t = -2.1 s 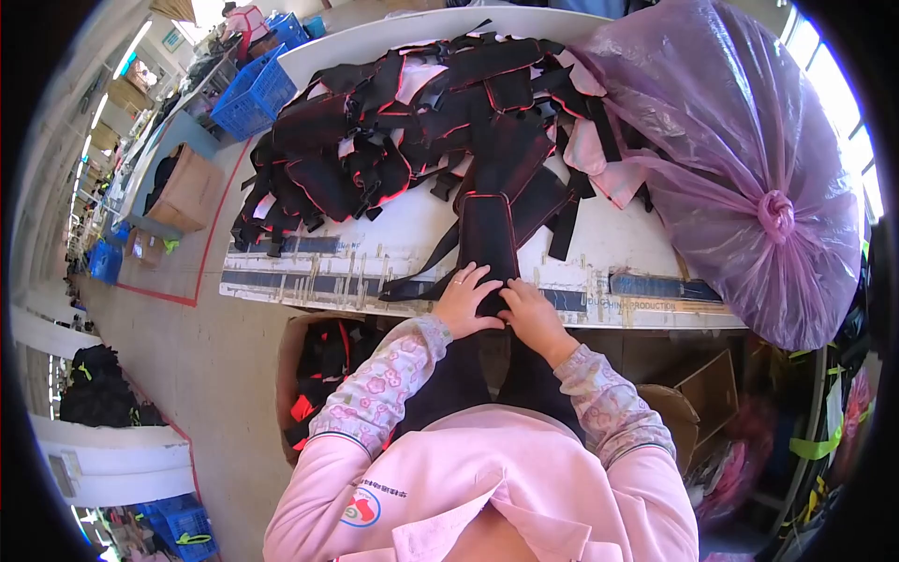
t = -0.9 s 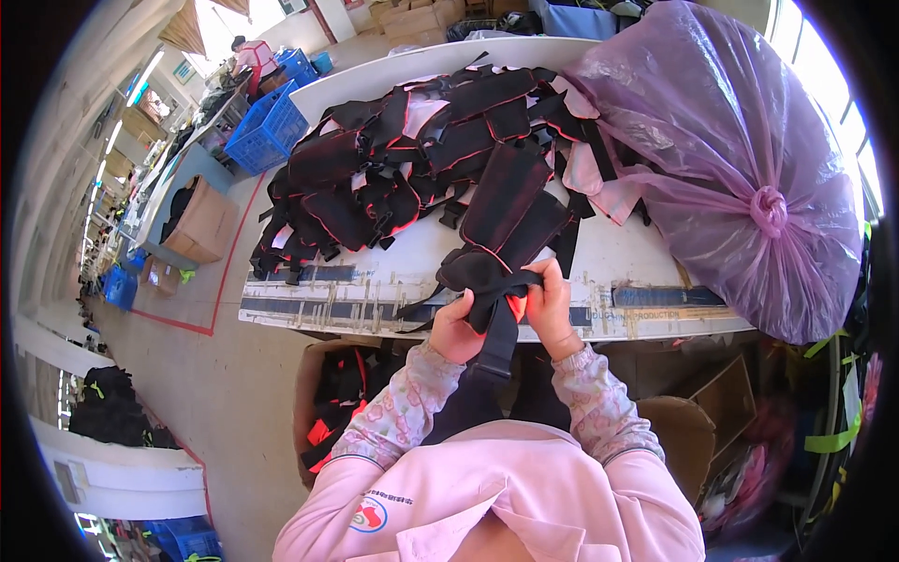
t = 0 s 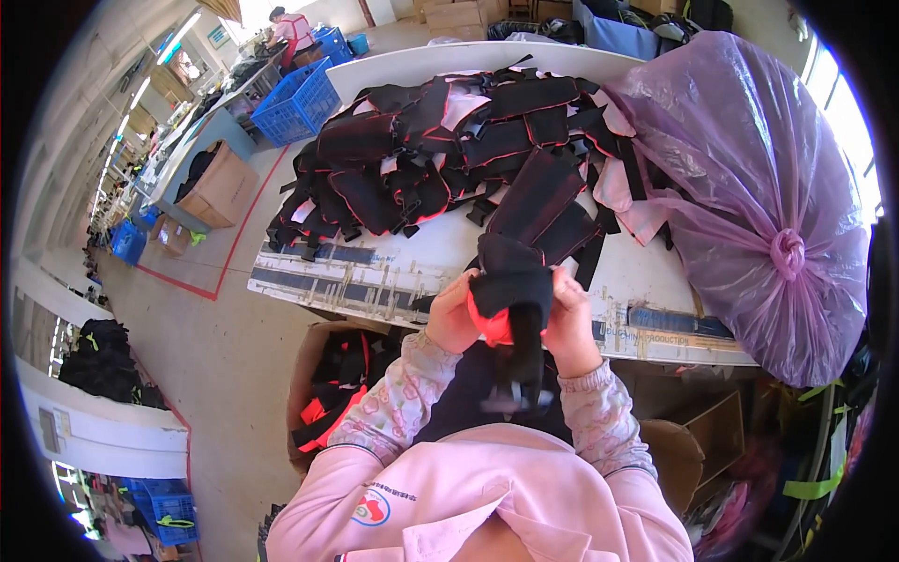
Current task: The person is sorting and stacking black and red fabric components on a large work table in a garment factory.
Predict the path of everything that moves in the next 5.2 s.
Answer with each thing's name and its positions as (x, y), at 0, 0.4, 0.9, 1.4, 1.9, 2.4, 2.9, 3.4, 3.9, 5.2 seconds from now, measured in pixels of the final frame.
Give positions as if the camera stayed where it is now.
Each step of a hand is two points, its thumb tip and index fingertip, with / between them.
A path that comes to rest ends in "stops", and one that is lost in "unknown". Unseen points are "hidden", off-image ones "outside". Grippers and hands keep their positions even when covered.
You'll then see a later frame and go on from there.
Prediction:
black padded strap piece with red trim: (511, 285) (500, 266) (462, 315) (303, 422) (357, 415) hidden hidden hidden hidden hidden
black padded strap piece with red trim: (537, 197) (537, 197) (537, 197) (537, 197) (551, 203) (466, 287) (416, 319) (342, 350) (358, 346) (485, 269)
left hand: (467, 280)/(492, 279) (459, 261)/(460, 266) (464, 290)/(459, 303) (246, 387)/(244, 384) (382, 451)/(350, 433) (479, 315)/(462, 284) (464, 311)/(467, 298) (447, 306)/(448, 303) (361, 368)/(360, 367) (497, 318)/(494, 301)
right hand: (568, 269)/(546, 273) (506, 289)/(502, 286) (452, 315)/(484, 299) (375, 438)/(390, 432) (575, 180)/(599, 155) (500, 319)/(505, 316) (465, 333)/(454, 307) (491, 321)/(482, 307) (486, 318)/(478, 308) (515, 307)/(521, 303)

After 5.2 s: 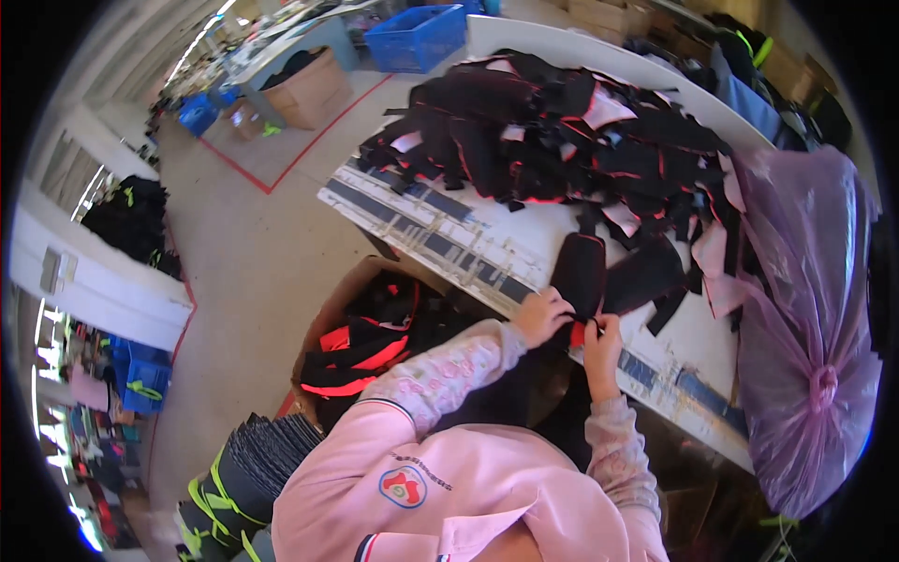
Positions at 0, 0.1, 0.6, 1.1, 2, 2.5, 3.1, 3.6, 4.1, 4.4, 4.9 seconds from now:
black padded strap piece with red trim: (579, 278) (576, 276) (590, 285) (592, 292) (596, 295) (573, 265) (548, 281) (416, 281) (356, 382) hidden hidden
black padded strap piece with red trim: (643, 274) (643, 274) (643, 274) (643, 274) (643, 274) (643, 274) (643, 274) (643, 274) (625, 282) (620, 278) (570, 303)
left hand: (564, 328)/(568, 310) (572, 321)/(572, 311) (564, 298)/(567, 293) (583, 298)/(593, 304) (542, 275)/(553, 281) (518, 252)/(524, 262) (540, 280)/(538, 276) (404, 229)/(393, 236) (314, 378)/(298, 382) (369, 309)/(366, 309) (572, 368)/(583, 336)
right hand: (586, 324)/(593, 323) (586, 325)/(595, 318) (606, 301)/(605, 302) (631, 301)/(625, 298) (636, 302)/(625, 300) (583, 306)/(559, 294) (538, 315)/(563, 288) (451, 355)/(464, 363) (644, 267)/(663, 246) (660, 276)/(676, 268) (586, 370)/(586, 359)

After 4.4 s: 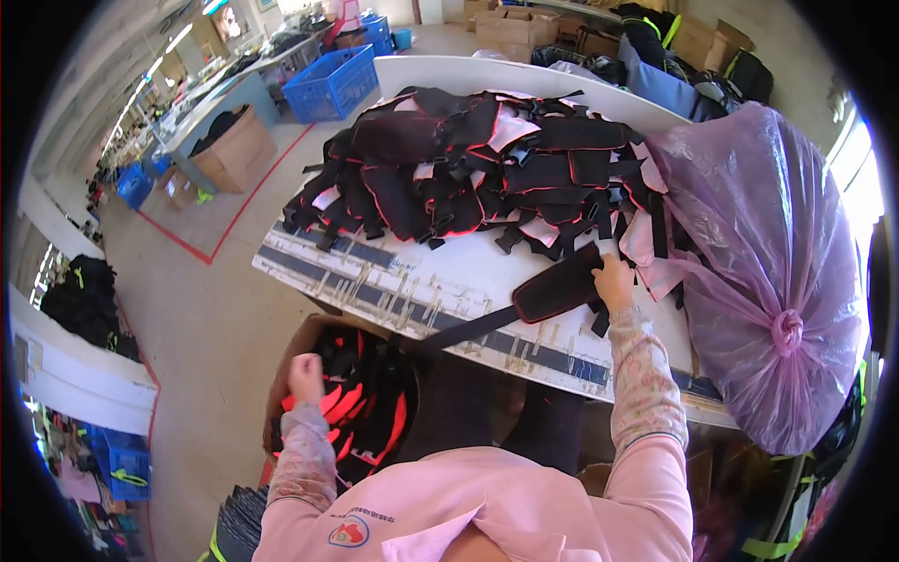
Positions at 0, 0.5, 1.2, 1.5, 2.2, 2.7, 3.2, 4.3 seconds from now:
black padded strap piece with red trim: (559, 285) (514, 320) (480, 323) (502, 320) (501, 340) (512, 339) (511, 331) (393, 318)
left hand: (323, 358)/(321, 358) (525, 380)/(530, 348) (511, 362)/(499, 344) (478, 356)/(477, 341) (495, 348)/(499, 342) (481, 327)/(493, 328) (473, 303)/(498, 302) (375, 276)/(368, 287)
right hand: (598, 275)/(612, 264) (539, 379)/(537, 369) (522, 337)/(522, 333) (508, 350)/(508, 348) (539, 326)/(533, 330) (556, 328)/(553, 331) (552, 318)/(542, 325) (421, 392)/(442, 397)

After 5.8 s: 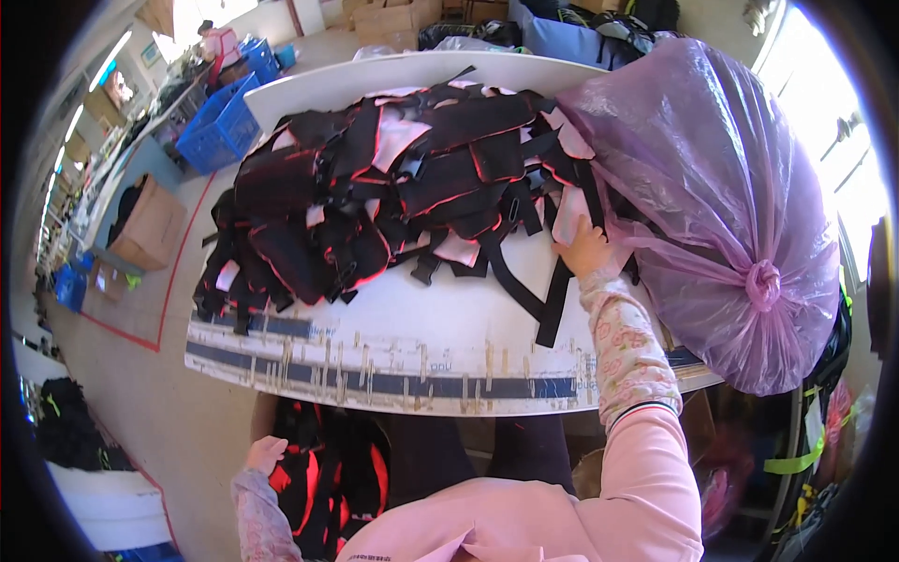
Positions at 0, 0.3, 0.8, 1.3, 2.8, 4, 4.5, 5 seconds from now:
black padded strap piece with pink backing: (570, 216) (588, 202) (535, 351) (417, 365) (435, 404) (396, 433) (523, 458) (526, 406)
left hand: (286, 445)/(285, 450) (347, 391)/(346, 374) (515, 360)/(495, 319) (490, 392)/(467, 362) (420, 368)/(443, 366) (422, 398)/(406, 367) (460, 404)/(459, 390) (434, 335)/(444, 336)
right hand: (566, 246)/(585, 223) (588, 232)/(597, 211) (558, 275)/(565, 246) (501, 380)/(488, 363) (471, 361)/(471, 361) (473, 381)/(470, 388) (456, 402)/(465, 406) (457, 383)/(493, 347)

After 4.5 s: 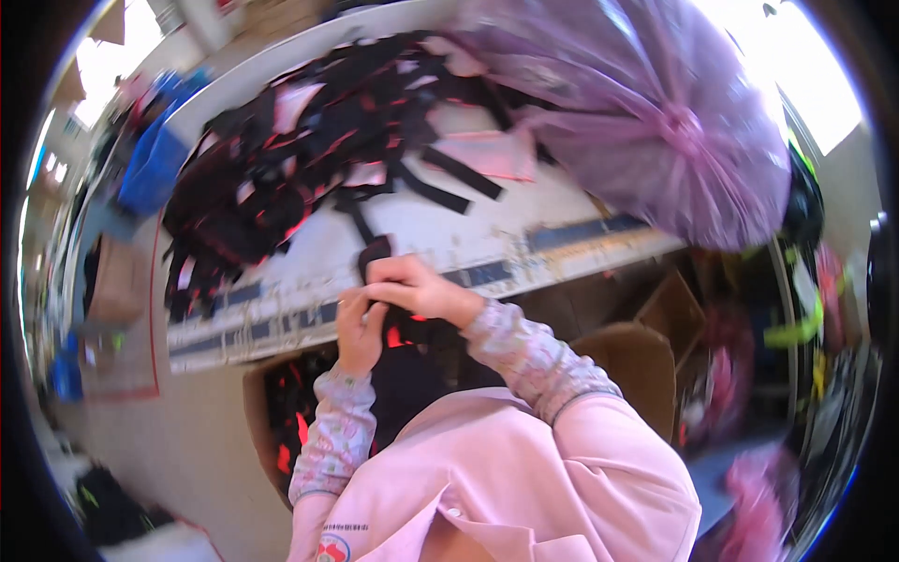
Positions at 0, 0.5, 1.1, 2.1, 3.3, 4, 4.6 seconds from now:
black padded strap piece with pink backing: (382, 281) (378, 268) (304, 283) (545, 292) hidden hidden hidden
black padded strap piece with pink backing: (489, 153) (489, 153) (489, 153) (489, 153) (489, 153) (489, 184) (418, 249)
black padded strap piece with red trim: hidden hidden hidden (326, 124) (346, 149) (344, 169) (344, 169)
black padded strap piece with red trim: hidden hidden hidden (369, 86) (390, 114) (398, 135) (398, 135)
left hand: (385, 303)/(383, 291) (350, 250)/(362, 250) (252, 242)/(249, 257) (442, 271)/(448, 261) (374, 217)/(362, 180) (374, 233)/(362, 192) (459, 288)/(450, 265)
right hand: (370, 293)/(384, 298) (379, 286)/(407, 247) (407, 372)/(428, 380) (677, 373)/(684, 375) (405, 149)/(418, 123) (500, 169)/(507, 153) (481, 281)/(475, 257)

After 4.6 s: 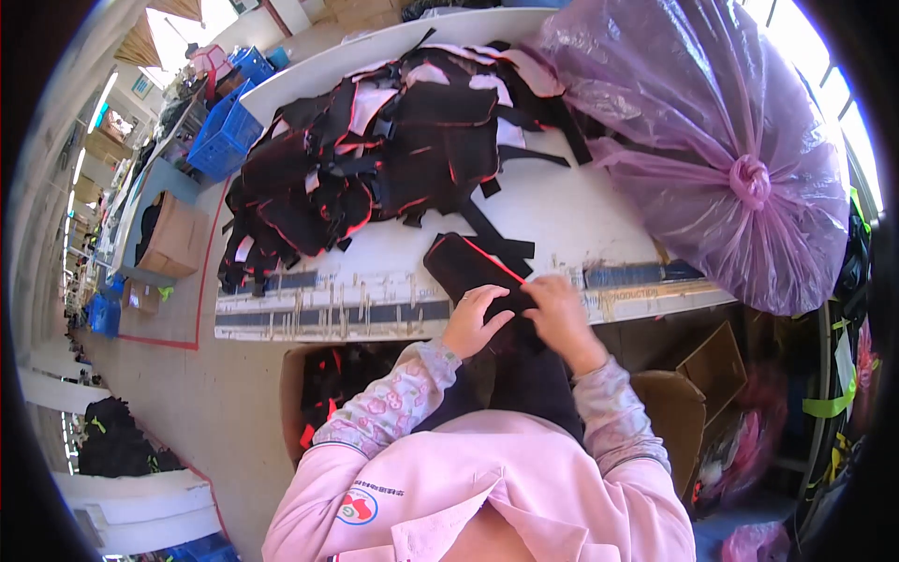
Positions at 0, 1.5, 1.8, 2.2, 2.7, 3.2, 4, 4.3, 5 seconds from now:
black padded strap piece with pink backing: (478, 273) (461, 275) (463, 316) (471, 290) (476, 315) (455, 284) (422, 284) (451, 294) hidden
black padded strap piece with red trim: (416, 180) (416, 180) (416, 180) (416, 180) (416, 180) (416, 180) (416, 180) (416, 180) (456, 204)
left hand: (510, 317)/(506, 293) (450, 310)/(466, 295) (459, 311)/(467, 305) (442, 287)/(460, 284) (428, 289)/(463, 294) (431, 272)/(431, 269) (411, 231)/(401, 241) (407, 203)/(400, 207) (455, 259)/(449, 257)
right hand: (533, 314)/(531, 290) (502, 289)/(502, 282) (482, 297)/(475, 295) (499, 286)/(502, 289) (519, 289)/(505, 290) (462, 326)/(462, 309) (473, 349)/(483, 352) (596, 424)/(591, 429) (580, 303)/(578, 297)

